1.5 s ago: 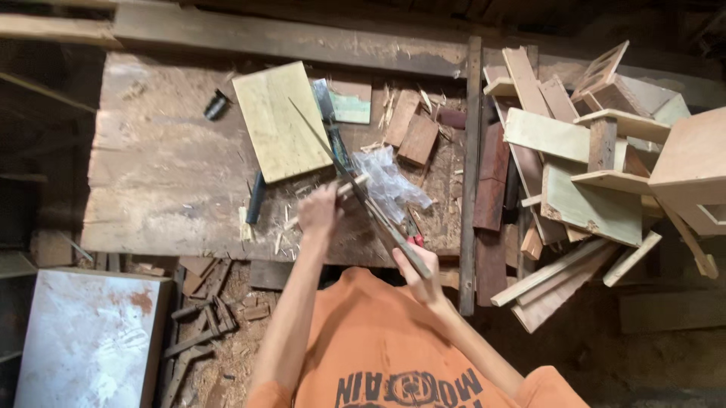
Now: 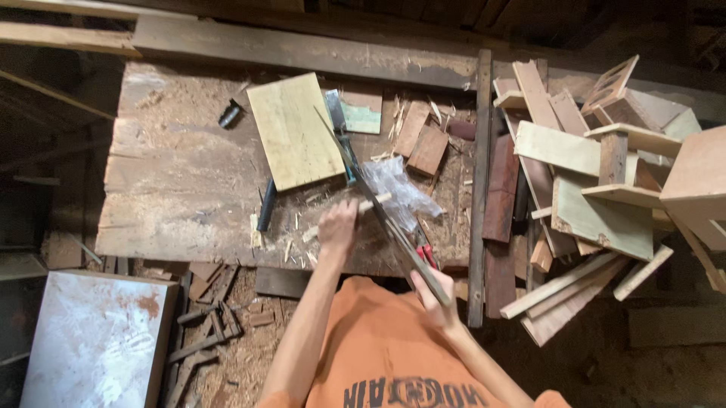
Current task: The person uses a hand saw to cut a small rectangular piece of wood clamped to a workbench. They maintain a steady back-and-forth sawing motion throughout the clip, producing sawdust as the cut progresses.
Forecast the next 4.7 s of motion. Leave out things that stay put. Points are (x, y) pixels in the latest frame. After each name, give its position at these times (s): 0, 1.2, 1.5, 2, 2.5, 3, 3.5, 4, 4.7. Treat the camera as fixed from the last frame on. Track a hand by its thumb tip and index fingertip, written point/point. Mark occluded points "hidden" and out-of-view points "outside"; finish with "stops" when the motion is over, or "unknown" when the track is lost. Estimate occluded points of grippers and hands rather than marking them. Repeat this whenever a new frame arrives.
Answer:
hand saw: (383, 213) (398, 230) (400, 237) (402, 240) (401, 235) (400, 232) (387, 210) (383, 210) (396, 231)
small thin wood piece: (346, 216) (345, 204) (343, 200) (338, 199) (343, 203) (347, 206) stops
right hand: (414, 271)/(417, 285) (429, 286)/(425, 290) (439, 300)/(436, 304) (443, 304)/(441, 311) (434, 292)/(433, 301) (431, 287)/(434, 300) (422, 269)/(426, 286) (414, 271)/(416, 283) (435, 294)/(433, 300)

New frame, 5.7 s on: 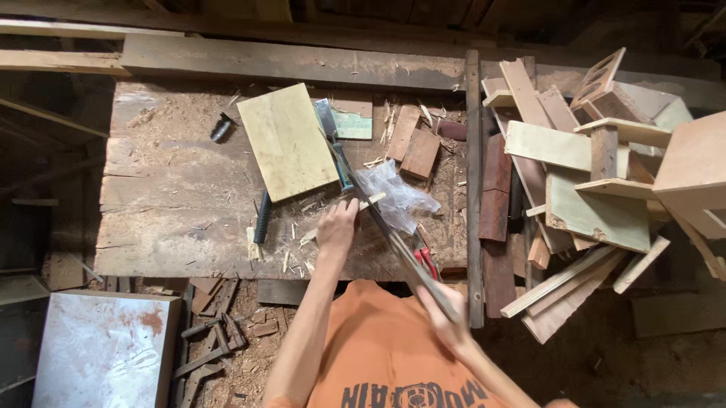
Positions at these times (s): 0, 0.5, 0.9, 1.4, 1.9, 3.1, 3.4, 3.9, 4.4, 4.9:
hand saw: (388, 233) (376, 215) (377, 219) (373, 215) (370, 207) (387, 236) (385, 227) (388, 237) (387, 237) (387, 230)
right hand: (422, 290)/(421, 299) (412, 273)/(410, 278) (418, 279)/(412, 280) (407, 269)/(410, 283) (408, 270)/(410, 276) (423, 291)/(420, 294) (423, 288)/(421, 288) (427, 295)/(425, 302) (426, 293)/(429, 306) (422, 287)/(418, 291)

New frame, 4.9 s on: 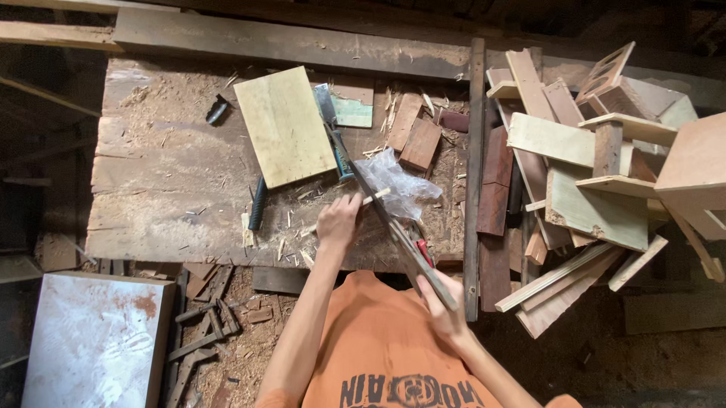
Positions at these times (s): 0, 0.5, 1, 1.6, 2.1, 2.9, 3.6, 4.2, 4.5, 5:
hand saw: (387, 221) (389, 224) (383, 215) (396, 231) (400, 235) (394, 228) (388, 219) (381, 210) (389, 225) (390, 226)
right hand: (421, 279)/(416, 283) (424, 280)/(426, 293) (421, 282)/(420, 293) (427, 292)/(425, 302) (433, 296)/(431, 301) (425, 290)/(424, 300) (424, 281)/(421, 287) (412, 272)/(413, 284) (426, 288)/(423, 297) (427, 288)/(428, 299)

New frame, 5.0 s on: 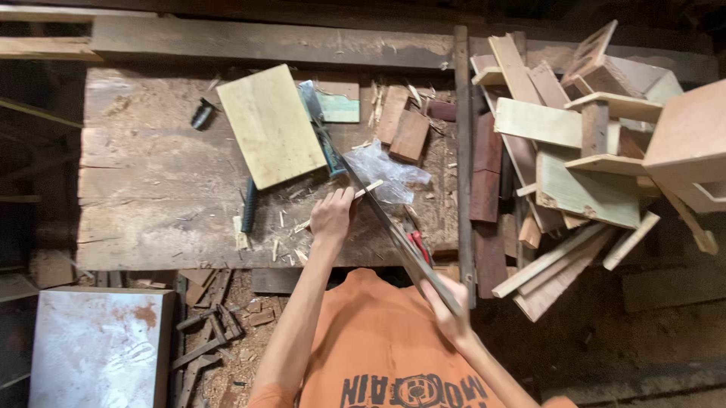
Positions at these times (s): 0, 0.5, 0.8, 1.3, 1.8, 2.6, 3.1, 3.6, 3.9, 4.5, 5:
hand saw: (387, 223) (386, 219) (388, 228) (389, 229) (394, 229) (387, 220) (381, 211) (389, 226) (374, 200) (383, 215) (384, 215)
right hand: (427, 284)/(429, 295) (428, 279)/(424, 281) (431, 288)/(430, 300) (428, 290)/(428, 302) (433, 287)/(433, 299) (426, 280)/(428, 290) (422, 271)/(421, 278) (430, 290)/(426, 292) (412, 256)/(413, 269) (420, 275)/(424, 290) (424, 278)/(429, 291)

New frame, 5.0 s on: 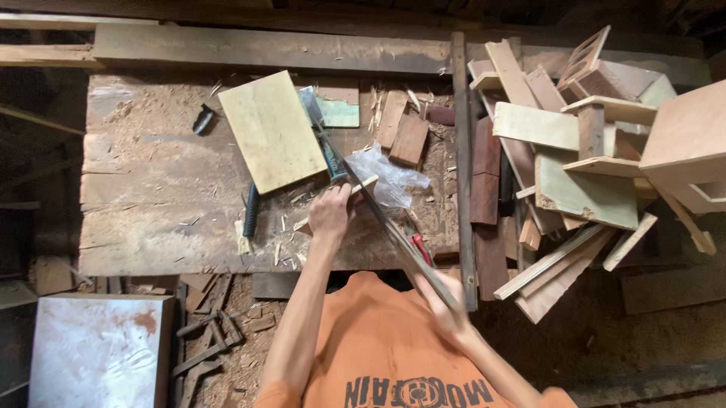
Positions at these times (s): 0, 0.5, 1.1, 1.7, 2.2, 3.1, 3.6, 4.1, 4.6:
hand saw: (381, 219) (379, 214) (394, 237) (402, 245) (407, 250) (386, 225) (383, 220) (380, 212) (372, 201)
right hand: (422, 281)/(427, 294) (419, 276)/(421, 286) (435, 300)/(434, 308) (443, 310)/(441, 320) (449, 312)/(446, 316) (423, 280)/(424, 287) (421, 278)/(416, 276) (423, 276)/(421, 280) (415, 270)/(419, 279)

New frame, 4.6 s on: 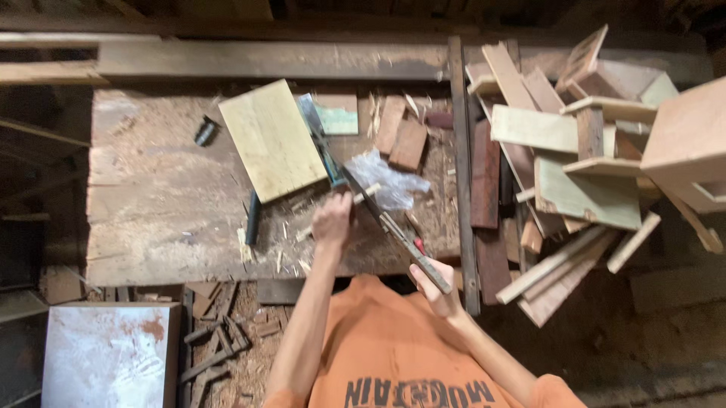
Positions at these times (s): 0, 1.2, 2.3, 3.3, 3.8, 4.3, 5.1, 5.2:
hand saw: (373, 209) (397, 245) (400, 249) (395, 246) (391, 237) (396, 241) (377, 216) (373, 210)
left hand: (343, 208)/(346, 200) (351, 204)/(347, 200) (349, 210)/(351, 207) (346, 209)/(344, 198) (352, 217)/(348, 201) (356, 214)/(353, 202) (346, 202)/(347, 198) (344, 206)/(344, 200)
right hand: (418, 276)/(422, 285) (441, 305)/(444, 318) (447, 314)/(444, 320) (441, 309)/(437, 315) (433, 297)/(433, 305) (435, 299)/(434, 309) (420, 272)/(421, 281) (417, 270)/(423, 283)

